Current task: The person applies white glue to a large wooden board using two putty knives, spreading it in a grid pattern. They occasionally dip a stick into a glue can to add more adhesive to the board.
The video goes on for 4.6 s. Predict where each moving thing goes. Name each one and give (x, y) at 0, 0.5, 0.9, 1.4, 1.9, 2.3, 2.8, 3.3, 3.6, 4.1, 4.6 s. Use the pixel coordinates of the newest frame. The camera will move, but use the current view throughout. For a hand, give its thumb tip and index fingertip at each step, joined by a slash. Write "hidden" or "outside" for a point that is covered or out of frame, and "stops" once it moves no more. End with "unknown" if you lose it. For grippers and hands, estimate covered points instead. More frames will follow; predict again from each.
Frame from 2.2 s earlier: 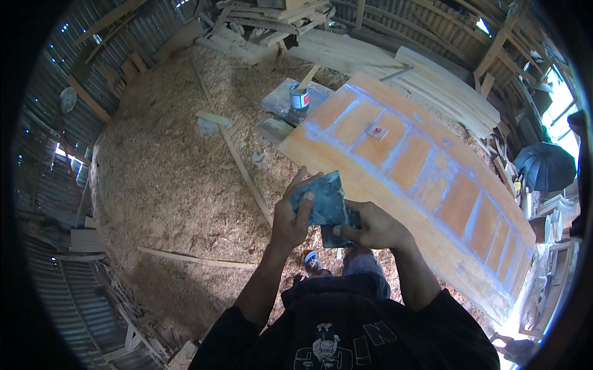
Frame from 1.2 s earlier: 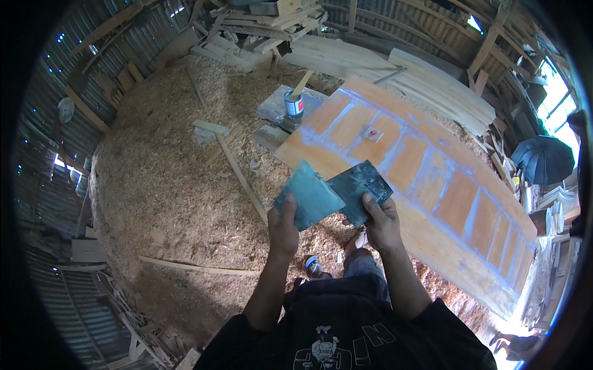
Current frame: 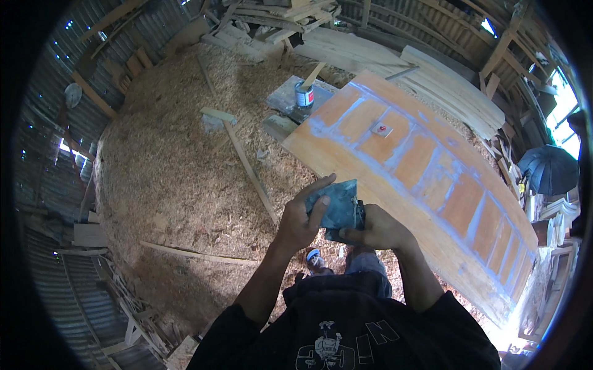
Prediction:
square blue-green metal putty knife: (332, 203) (332, 210) (329, 194) (329, 200) (321, 206) (323, 209) (324, 207) (325, 208) (328, 212) (324, 207) (316, 205)
square blue-green metal putty knife: (347, 225) (346, 232) (367, 201) (370, 205) (355, 212) (349, 224) (346, 226) (345, 231) (340, 239) (364, 218) (370, 209)
left hand: (325, 198)/(330, 180) (323, 199)/(329, 199) (311, 194)/(322, 190) (316, 197)/(327, 195) (310, 202)/(319, 207) (316, 204)/(321, 195) (318, 203)/(322, 199) (318, 204)/(322, 206) (322, 205)/(326, 201) (311, 200)/(322, 197) (300, 199)/(311, 196)
right hand: (342, 235)/(339, 228) (341, 241)/(337, 228) (361, 204)/(353, 191) (354, 216)/(358, 191) (343, 228)/(346, 205) (341, 233)/(345, 220) (342, 231)/(345, 223) (342, 232)/(344, 229) (342, 236)/(342, 233) (357, 233)/(352, 208) (371, 219)/(369, 203)

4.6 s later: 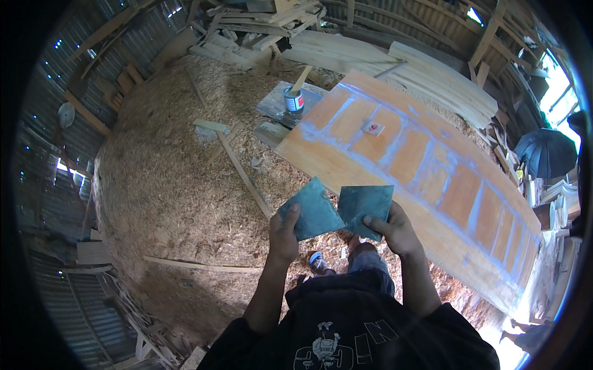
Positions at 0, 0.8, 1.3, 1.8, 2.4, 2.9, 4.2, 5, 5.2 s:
square blue-green metal putty knife: (310, 210) (324, 215) (315, 212) (290, 200) (295, 200) (300, 202) (346, 236) (321, 222) (315, 213)
square blue-green metal putty knife: (364, 210) (367, 223) (376, 214) (364, 220) (364, 235) (349, 227) (373, 227) (360, 221) (353, 228)
left hand: (293, 205)/(305, 200) (312, 208)/(322, 207) (298, 207)/(309, 201) (263, 210)/(271, 191) (273, 208)/(280, 194) (293, 216)/(294, 200) (346, 241)/(348, 227) (299, 221)/(314, 216) (292, 211)/(307, 206)
right hand: (365, 220)/(362, 204) (357, 233)/(351, 223) (372, 226)/(367, 217) (370, 222)/(373, 197) (378, 221)/(378, 215) (362, 206)/(365, 195) (373, 206)/(373, 200) (365, 219)/(363, 201) (354, 229)/(348, 210)

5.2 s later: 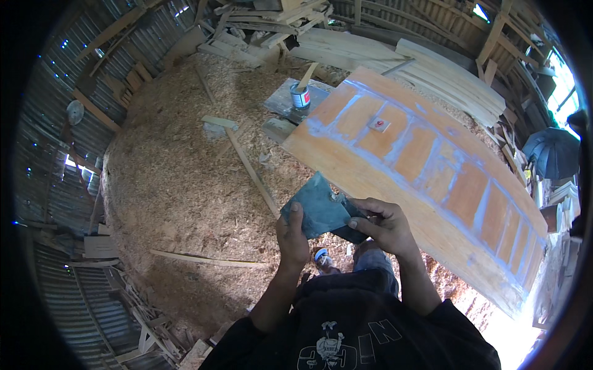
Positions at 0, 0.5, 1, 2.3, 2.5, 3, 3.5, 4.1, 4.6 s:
square blue-green metal putty knife: (315, 205) (302, 204) (295, 200) (258, 234) (296, 215) (341, 194) (335, 126) (318, 151) (312, 169)
square blue-green metal putty knife: (352, 220) (333, 237) (356, 212) (344, 228) (338, 214) (352, 203) (347, 134) (331, 156) (324, 170)
small wooden square with red paste: (379, 124) (379, 124) (379, 124) (379, 124) (379, 124) (379, 124) (379, 124) (375, 126) (300, 90)
left hand: (291, 203)/(308, 198) (278, 207)/(292, 198) (272, 210)/(282, 195) (241, 234)/(240, 225) (281, 219)/(286, 213) (342, 201)/(332, 183) (322, 129)/(317, 124) (303, 173)/(303, 171) (302, 201)/(300, 198)
right hand: (352, 222)/(347, 202) (338, 231)/(330, 213) (364, 203)/(368, 187) (352, 219)/(350, 212) (353, 221)/(351, 200) (365, 208)/(356, 209) (385, 144)/(385, 146) (376, 137)/(375, 138) (306, 98)/(306, 101)

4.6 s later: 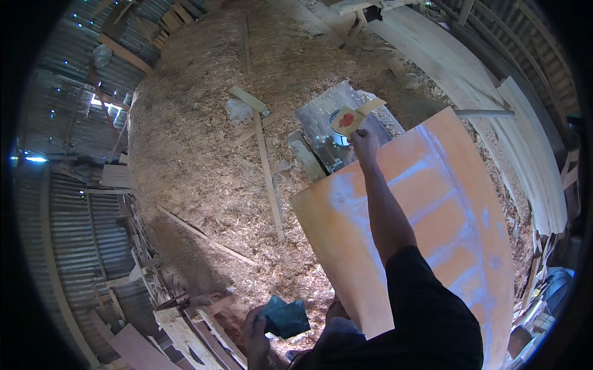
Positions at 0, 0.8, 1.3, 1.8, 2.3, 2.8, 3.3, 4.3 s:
square blue-green metal putty knife: (276, 314) (271, 279) (361, 203) (354, 214) (365, 207) (356, 148) (343, 120) hidden
square blue-green metal putty knife: (289, 319) (283, 285) (352, 207) (343, 212) (355, 203) (353, 148) (340, 122) hidden
small wooden square with red paste: (347, 121) (345, 122) (345, 122) (353, 124) (335, 120) (309, 109) (309, 109) hidden
red and white can with stirring stick: (341, 135) (341, 135) (341, 135) (351, 135) (336, 131) (311, 122) stops
left hand: (262, 318)/(265, 309) (251, 284)/(250, 274) (306, 198)/(301, 180) (357, 149)/(351, 104) (338, 140)/(332, 103) (310, 131)/(295, 100) (308, 179)/(316, 181) unknown
right hand: (353, 134)/(352, 136) (316, 217)/(305, 229) (370, 219)/(367, 210) (356, 233)/(357, 226) (364, 224)/(367, 219) (354, 159)/(356, 160) (310, 171)/(321, 161) outside

